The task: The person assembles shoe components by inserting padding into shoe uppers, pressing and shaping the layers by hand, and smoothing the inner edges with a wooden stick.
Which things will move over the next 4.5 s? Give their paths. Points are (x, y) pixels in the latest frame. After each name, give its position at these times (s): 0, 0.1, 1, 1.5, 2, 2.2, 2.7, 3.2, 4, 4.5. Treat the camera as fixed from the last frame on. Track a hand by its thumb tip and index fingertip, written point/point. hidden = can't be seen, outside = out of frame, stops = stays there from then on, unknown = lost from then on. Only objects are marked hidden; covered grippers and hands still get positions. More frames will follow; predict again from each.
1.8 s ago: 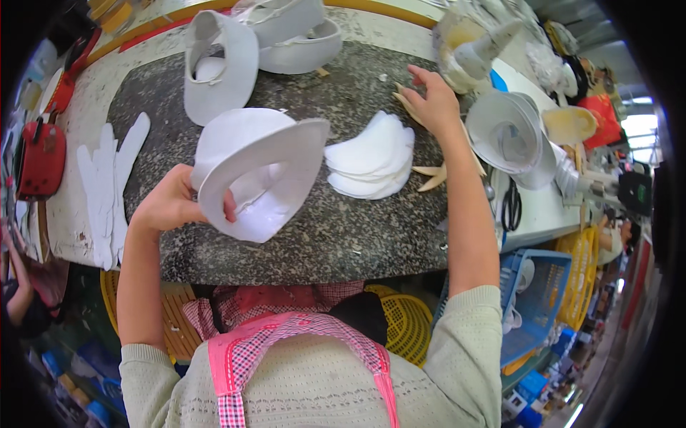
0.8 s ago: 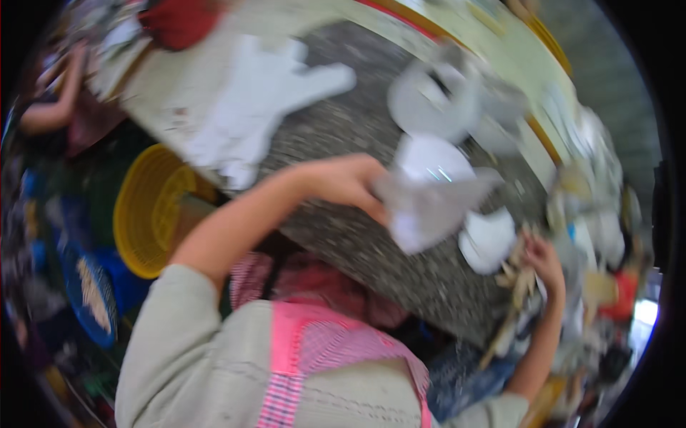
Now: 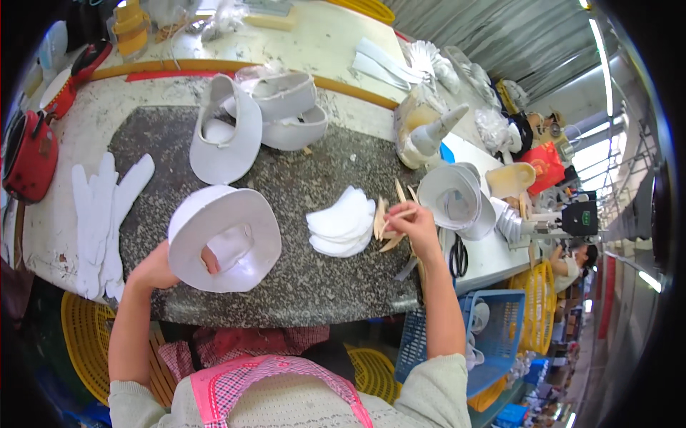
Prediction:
white shoe upper with rhinestone bow: (225, 238) (226, 239) (243, 230) (215, 255) (219, 261) (222, 262) (224, 265) (227, 258) (238, 245) (246, 225)
flat wooden stick: (402, 215) (406, 213) (356, 237) (246, 261) (234, 275) (237, 274) hidden hidden hidden (249, 250)
left hand: (203, 277)/(209, 270) (204, 276)/(210, 271) (221, 273)/(226, 259) (203, 295)/(206, 282) (211, 293)/(214, 258) (207, 289)/(212, 253) (217, 305)/(228, 268) (224, 303)/(232, 274) (230, 302)/(245, 263) (227, 282)/(232, 262)
right hand: (398, 209)/(396, 208) (399, 213)/(397, 213) (361, 234)/(356, 231) (254, 263)/(254, 250) (252, 264)/(246, 259) (252, 265)/(246, 260) (252, 268)/(248, 255) (250, 258)/(247, 247) (252, 256)/(249, 245) (256, 248)/(257, 232)

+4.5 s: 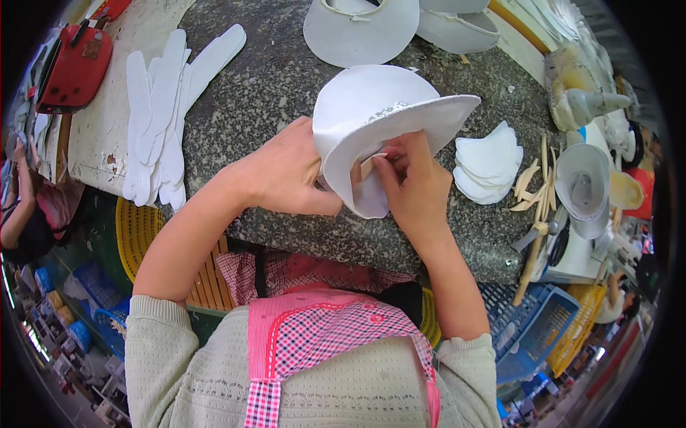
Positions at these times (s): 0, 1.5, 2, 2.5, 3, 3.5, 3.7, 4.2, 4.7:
white shoe upper with rhinestone bow: (381, 128) (448, 191) (446, 183) (452, 183) (428, 199) (454, 197) (409, 190) (434, 182) (406, 171)
left hand: (335, 202)/(349, 175) (426, 264)/(437, 228) (398, 228)/(401, 204) (394, 226)/(403, 201) (368, 239)/(375, 223) (382, 243)/(391, 223) (358, 232)/(365, 217) (386, 249)/(389, 229) (393, 242)/(403, 208)
right hand: (381, 162)/(391, 141) (481, 241)/(455, 167) (489, 213)/(474, 156) (456, 212)/(471, 169) (443, 215)/(452, 174) (424, 214)/(451, 189) (419, 211)/(434, 168) (424, 211)/(448, 176) (446, 200)/(446, 159)

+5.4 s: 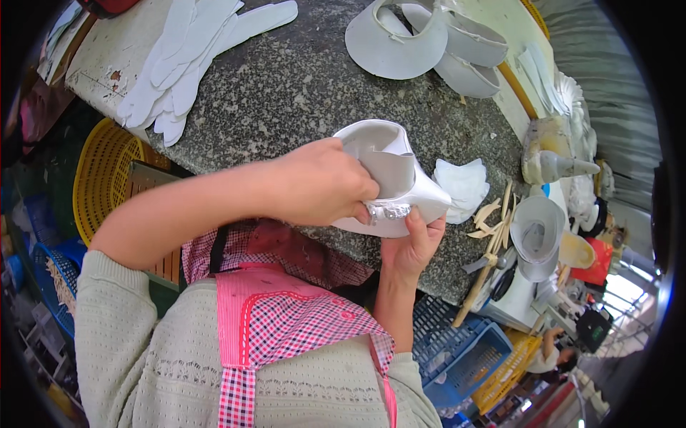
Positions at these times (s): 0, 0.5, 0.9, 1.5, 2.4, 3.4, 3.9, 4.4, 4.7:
white shoe upper with rhinestone bow: (391, 180) (385, 163) (397, 190) (392, 186) (406, 196) (416, 116) (380, 148) (390, 145) (405, 139)
left hand: (343, 224)/(351, 205) (359, 206)/(373, 191) (377, 226)/(380, 205) (338, 215)/(354, 209) (413, 195)/(412, 173) (357, 178)/(359, 170) (321, 194)/(341, 178) (333, 181)/(355, 174) (350, 192)/(369, 189)
right hand: (409, 209)/(426, 180) (423, 217)/(406, 177) (406, 208)/(413, 185) (429, 231)/(414, 187) (428, 227)/(426, 183) (399, 199)/(410, 191) (373, 219)/(375, 186) (378, 212)/(382, 179) (457, 203)/(444, 163)

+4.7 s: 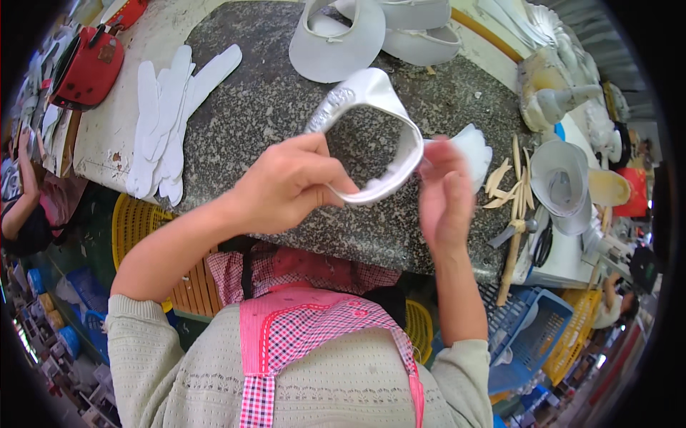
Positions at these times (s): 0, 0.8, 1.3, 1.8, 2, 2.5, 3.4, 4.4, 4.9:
white shoe upper with rhinestone bow: (367, 134) (305, 158) (286, 134) (354, 153) (352, 150) (370, 148) (389, 211) (361, 139) (364, 134)
left hand: (331, 202)/(346, 194) (275, 216)/(295, 174) (247, 215)/(260, 190) (314, 199)/(328, 177) (302, 194)/(324, 171) (336, 198)/(368, 182) (379, 145)/(380, 138) (344, 199)/(353, 184) (352, 168)/(350, 166)
right hand: (441, 180)/(420, 143) (353, 198)/(340, 170) (350, 166)/(350, 163) (354, 216)/(353, 186) (357, 215)/(348, 182) (439, 222)/(437, 207) (423, 191)/(421, 178) (382, 188)/(378, 176) (378, 201)/(368, 189)

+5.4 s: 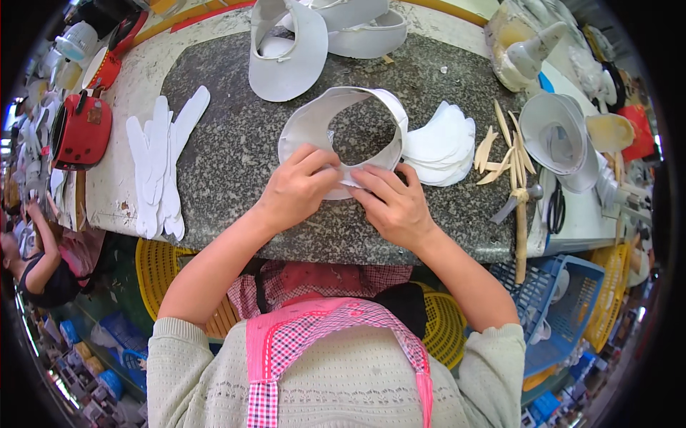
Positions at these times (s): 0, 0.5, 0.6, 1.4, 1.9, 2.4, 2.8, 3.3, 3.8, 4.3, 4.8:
white shoe upper with rhinestone bow: (341, 141) (342, 144) (343, 143) (340, 201) (556, 133) stops
white shoe upper: (287, 50) (287, 50) (287, 50) (287, 50) (287, 46) (296, 46) (270, 82) (290, 126) (288, 157) (280, 157) (280, 157)
left hand: (337, 189)/(338, 174) (335, 202)/(337, 188) (336, 209)/(342, 188) (340, 169)/(328, 172) (286, 83)/(275, 48) (307, 60)/(291, 49) (289, 87)/(274, 82) (304, 176)/(294, 152) (306, 174)/(291, 149) (367, 187)/(354, 172) (380, 194)/(368, 180)
right hand: (367, 203)/(358, 190) (370, 206)/(363, 190) (369, 205)/(361, 185) (359, 167)/(369, 164) (563, 172)/(557, 166) (473, 145)/(472, 126) (193, 398)/(178, 394) (467, 144)/(468, 123) (422, 135)/(438, 106) (403, 154)/(410, 145) (405, 146)/(408, 140)

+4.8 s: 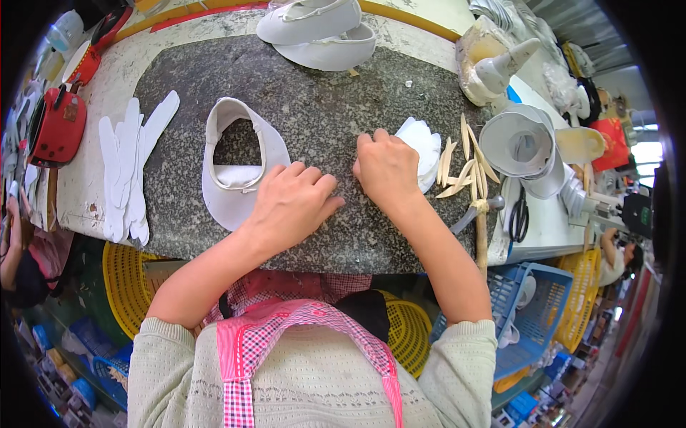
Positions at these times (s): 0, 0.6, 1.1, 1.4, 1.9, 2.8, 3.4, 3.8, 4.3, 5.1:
white shoe upper: (242, 164) (242, 164) (242, 164) (242, 164) (242, 164) (242, 165) (285, 173) (285, 188) (320, 221) (297, 155)
white crescent padding piece: (416, 142) (400, 154) (422, 222) (260, 280) (212, 218) (216, 216) (211, 245) hidden hidden hidden
left hand: (337, 204)/(326, 190) (372, 197)/(376, 155) (365, 236)/(376, 156) (275, 274)/(277, 262) (232, 207)/(222, 187) (233, 208)/(232, 185) (235, 209)/(218, 195) (236, 280)/(225, 256) (285, 238)/(311, 203) (262, 212)/(240, 143)
right hand: (366, 157)/(369, 152) (405, 146)/(403, 149) (455, 214)/(451, 223) (316, 256)/(319, 250) (278, 185)/(285, 172) (301, 182)/(320, 156) (333, 196)/(345, 168) (331, 188)/(321, 144) (337, 195)/(329, 173) (310, 164)/(297, 151)

